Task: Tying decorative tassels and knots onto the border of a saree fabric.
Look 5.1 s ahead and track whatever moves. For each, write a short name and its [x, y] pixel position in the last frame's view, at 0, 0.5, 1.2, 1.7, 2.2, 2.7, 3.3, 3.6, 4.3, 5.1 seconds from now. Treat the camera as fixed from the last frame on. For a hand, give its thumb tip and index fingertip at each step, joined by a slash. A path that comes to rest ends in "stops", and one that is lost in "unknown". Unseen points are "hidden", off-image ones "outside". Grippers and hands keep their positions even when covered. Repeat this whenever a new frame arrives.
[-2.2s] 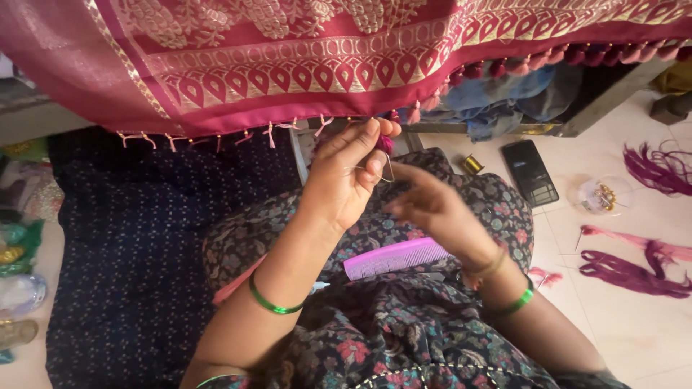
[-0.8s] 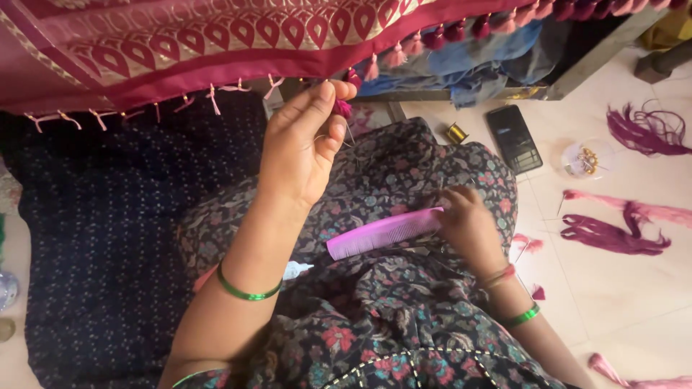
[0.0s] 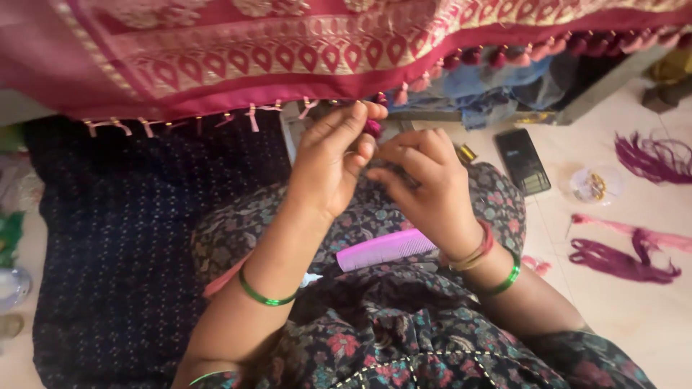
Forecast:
magenta thread tassel: [372, 128] [375, 128] hidden hidden [376, 134] [375, 135] [371, 148] hidden hidden [344, 125]
thin gold thread: hidden hidden hidden hidden [375, 173] [357, 157] hidden hidden hidden [360, 130]
left hand: [355, 109]/[372, 110] [360, 110]/[375, 111] [361, 130]/[375, 121] [365, 122]/[381, 125] [363, 115]/[383, 121] [364, 115]/[382, 122] [374, 135]/[383, 137] [360, 132]/[370, 132] [343, 125]/[343, 122] [335, 127]/[343, 127]
right hand: [378, 175]/[384, 155] [494, 205]/[483, 209] [369, 197]/[337, 139] [373, 177]/[356, 153] [413, 210]/[400, 163] [376, 194]/[377, 149] [396, 103]/[394, 95] [356, 106]/[337, 100] [343, 99]/[330, 84] [404, 156]/[404, 131]

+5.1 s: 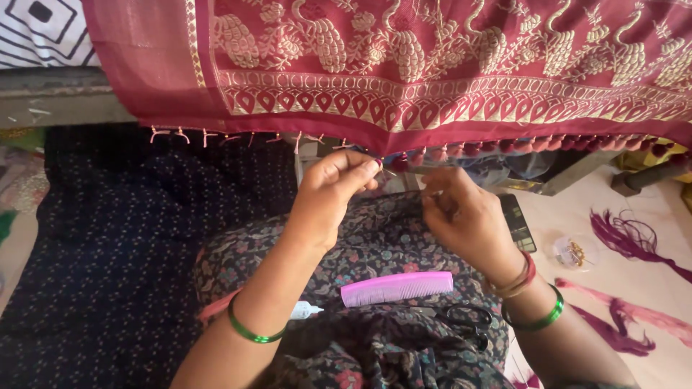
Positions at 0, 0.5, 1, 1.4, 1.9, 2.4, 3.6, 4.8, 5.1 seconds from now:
magenta thread tassel: [377, 166] [378, 168] [379, 169] [357, 175] [359, 168] [385, 169] [379, 169] [384, 167] [385, 166]
right hand: [428, 201]/[431, 179] [392, 182]/[395, 166] [414, 194]/[410, 185] [399, 171]/[384, 160] [380, 149]/[372, 135] [424, 184]/[414, 172] [402, 171]/[397, 154] [384, 141]/[378, 132] [413, 151]/[407, 136]

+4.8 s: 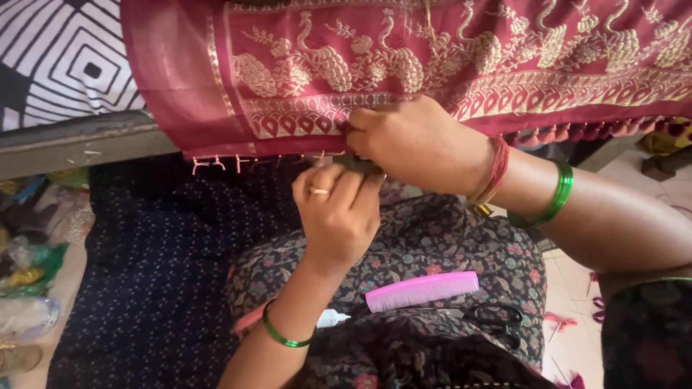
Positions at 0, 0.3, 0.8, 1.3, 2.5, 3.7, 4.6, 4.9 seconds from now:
left hand: [377, 178]/[377, 170] [378, 178]/[377, 170] [377, 182]/[379, 175] [378, 176]/[372, 171] [383, 173]/[377, 173] [391, 180]/[390, 173] [378, 178]/[374, 173] [382, 183]/[382, 179]
right hand: [375, 148]/[368, 141] [400, 156]/[393, 143] [396, 167]/[396, 159] [394, 177]/[391, 168] [394, 171]/[391, 169] [408, 174]/[402, 167] [395, 181]/[379, 165] [403, 176]/[397, 165]

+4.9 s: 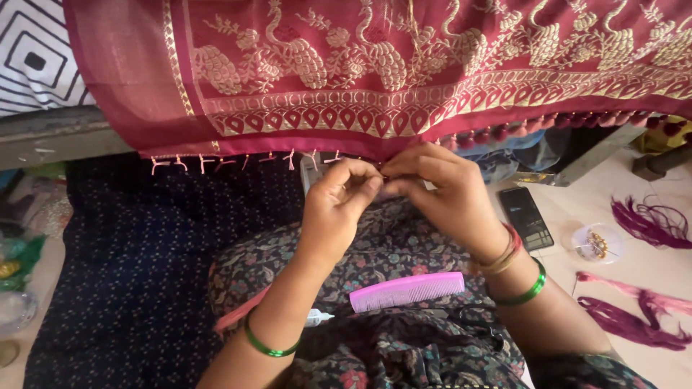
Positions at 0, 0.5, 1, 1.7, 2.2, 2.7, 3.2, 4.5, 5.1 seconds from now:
magenta thread tassel: hidden [385, 168] [382, 174] [378, 182] [377, 174] [374, 165] hidden [372, 184] [376, 164]
left hand: [377, 182]/[377, 179] [387, 190]/[383, 181] [379, 170]/[389, 153] [367, 168]/[360, 171] [368, 176]/[363, 178] [378, 183]/[378, 174] [363, 178]/[361, 174] [351, 168]/[353, 170] [368, 184]/[366, 180]
right hand: [399, 177]/[393, 165] [399, 159]/[404, 154] [395, 183]/[390, 179] [416, 183]/[391, 175] [407, 175]/[394, 168] [392, 172]/[385, 164] [382, 184]/[366, 168] [394, 173]/[400, 170] [385, 195]/[381, 192]

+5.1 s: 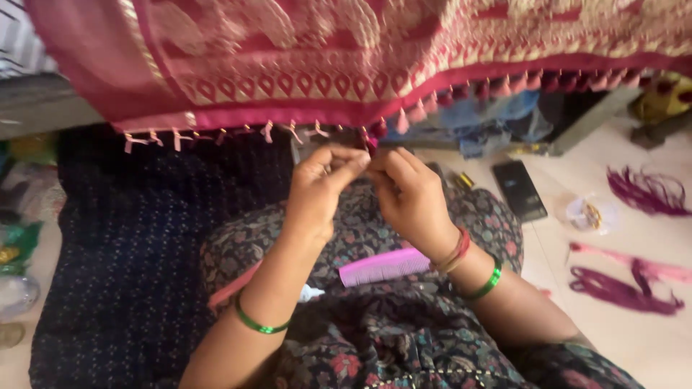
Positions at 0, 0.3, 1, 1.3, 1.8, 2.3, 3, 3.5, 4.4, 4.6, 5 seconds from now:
black-handled scissors: hidden [435, 286] [488, 318] [508, 304] [433, 207] [435, 204] [470, 153] [458, 145] [418, 217] [395, 210] [389, 215]
magenta thread tassel: [371, 142] [371, 142] [377, 121] [365, 128] [346, 123] [342, 125] [348, 126] [357, 135] [347, 139] [345, 134] [345, 134]
metal needle: hidden hidden hidden [356, 154] [338, 122] [342, 129] [346, 137] [359, 146] [340, 154] [344, 161] [342, 163]
left hand: [364, 160]/[362, 156] [361, 149]/[358, 149] [354, 130]/[348, 131] [351, 123]/[346, 124] [327, 130]/[324, 133] [324, 125]/[323, 122] [341, 155]/[344, 154] [349, 165]/[351, 161] [335, 176]/[345, 176] [341, 180]/[351, 180] [341, 181]/[351, 182]
right hand: [381, 172]/[376, 168] [473, 223]/[469, 218] [530, 350]/[517, 330] [524, 349]/[513, 330] [467, 254]/[465, 251] [459, 250]/[462, 241] [518, 192]/[538, 172] [526, 173]/[538, 162] [440, 270]/[433, 254] [414, 264]/[408, 252] [404, 266]/[403, 255]

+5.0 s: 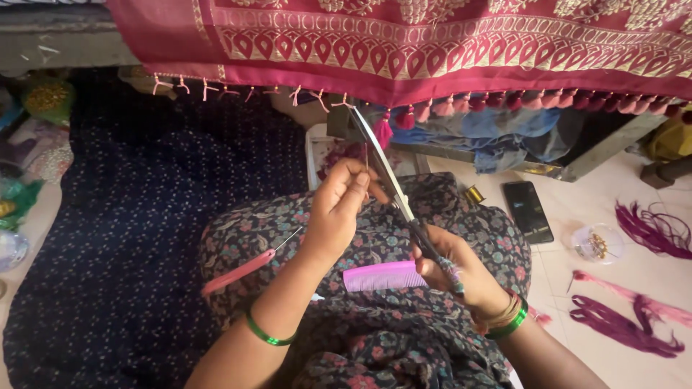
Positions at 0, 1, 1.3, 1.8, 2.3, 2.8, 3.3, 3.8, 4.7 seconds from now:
pink plastic comb: [391, 277] [391, 277] [391, 277] [391, 277] [391, 277] [391, 277] [404, 247] [419, 256] [500, 114]
black-handled scissors: [409, 214] [450, 300] stops
metal needle: [367, 158] [392, 209] [384, 217] [351, 194] [370, 202] [427, 232] [485, 262] hidden hidden
left hand: [364, 175]/[374, 177] [385, 219]/[391, 223] [371, 222]/[375, 224] [337, 200]/[334, 200] [357, 206]/[357, 207] [423, 230]/[416, 230] [455, 285]/[447, 283] [401, 205]/[401, 209] [417, 100]/[421, 107]
right hand: [420, 267]/[417, 258] [429, 233]/[424, 214] [396, 211]/[398, 205] [402, 177]/[396, 162] [423, 211]/[423, 204] [513, 247]/[512, 238] [631, 222]/[642, 216] [485, 243]/[478, 235] [473, 131]/[457, 105]

